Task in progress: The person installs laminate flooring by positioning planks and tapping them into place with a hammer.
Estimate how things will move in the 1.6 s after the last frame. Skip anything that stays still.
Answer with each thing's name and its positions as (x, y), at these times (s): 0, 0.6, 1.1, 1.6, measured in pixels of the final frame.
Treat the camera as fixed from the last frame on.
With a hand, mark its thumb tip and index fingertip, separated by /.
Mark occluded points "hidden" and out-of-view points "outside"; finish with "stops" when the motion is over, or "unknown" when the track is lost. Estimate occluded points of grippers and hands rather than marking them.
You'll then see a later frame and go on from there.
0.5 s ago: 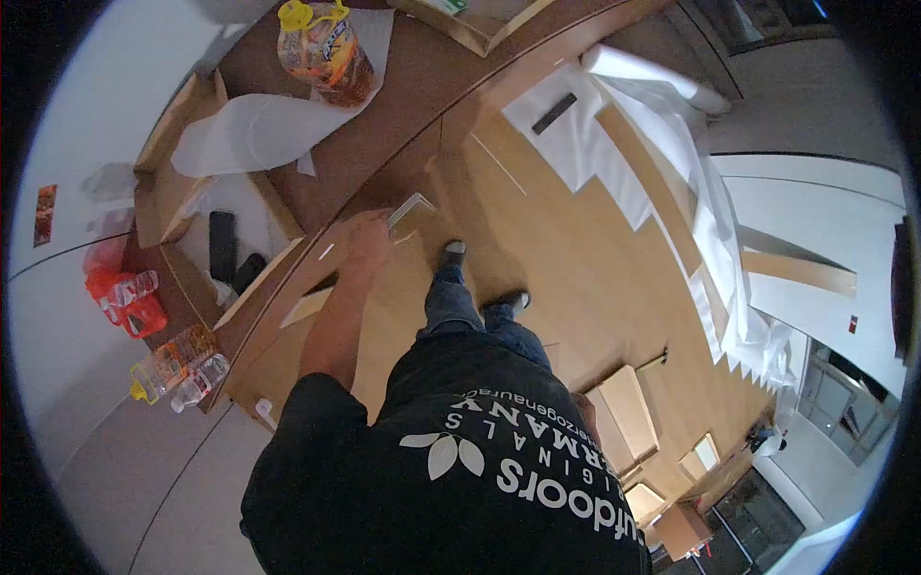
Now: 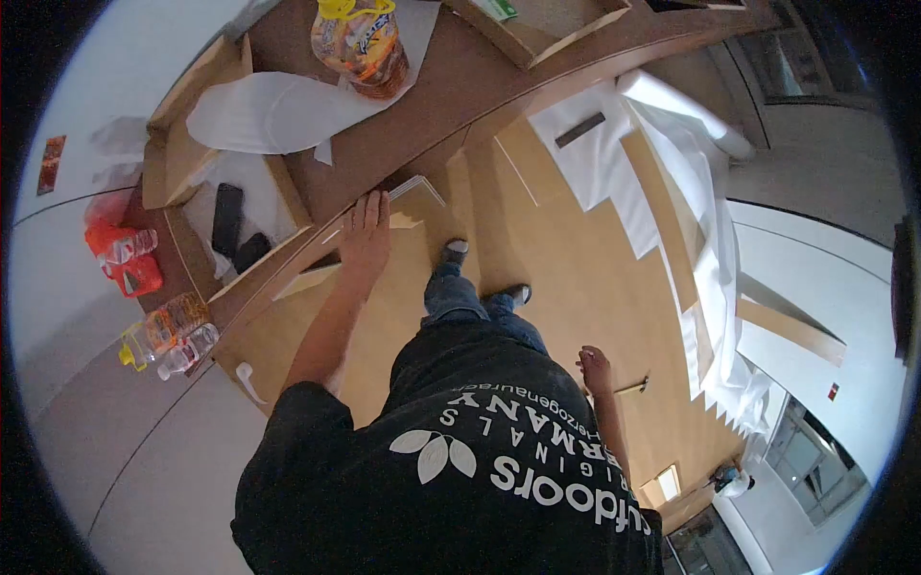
short light wood laminate plank: (413, 213) (424, 217) (485, 248) (673, 296)
left hand: (380, 224)/(382, 195) (380, 229)/(376, 199) (420, 262)/(410, 252) (577, 272)/(568, 257)
right hand: (581, 352)/(581, 348) (581, 370)/(581, 366) (565, 389)/(564, 387) (572, 383)/(568, 391)

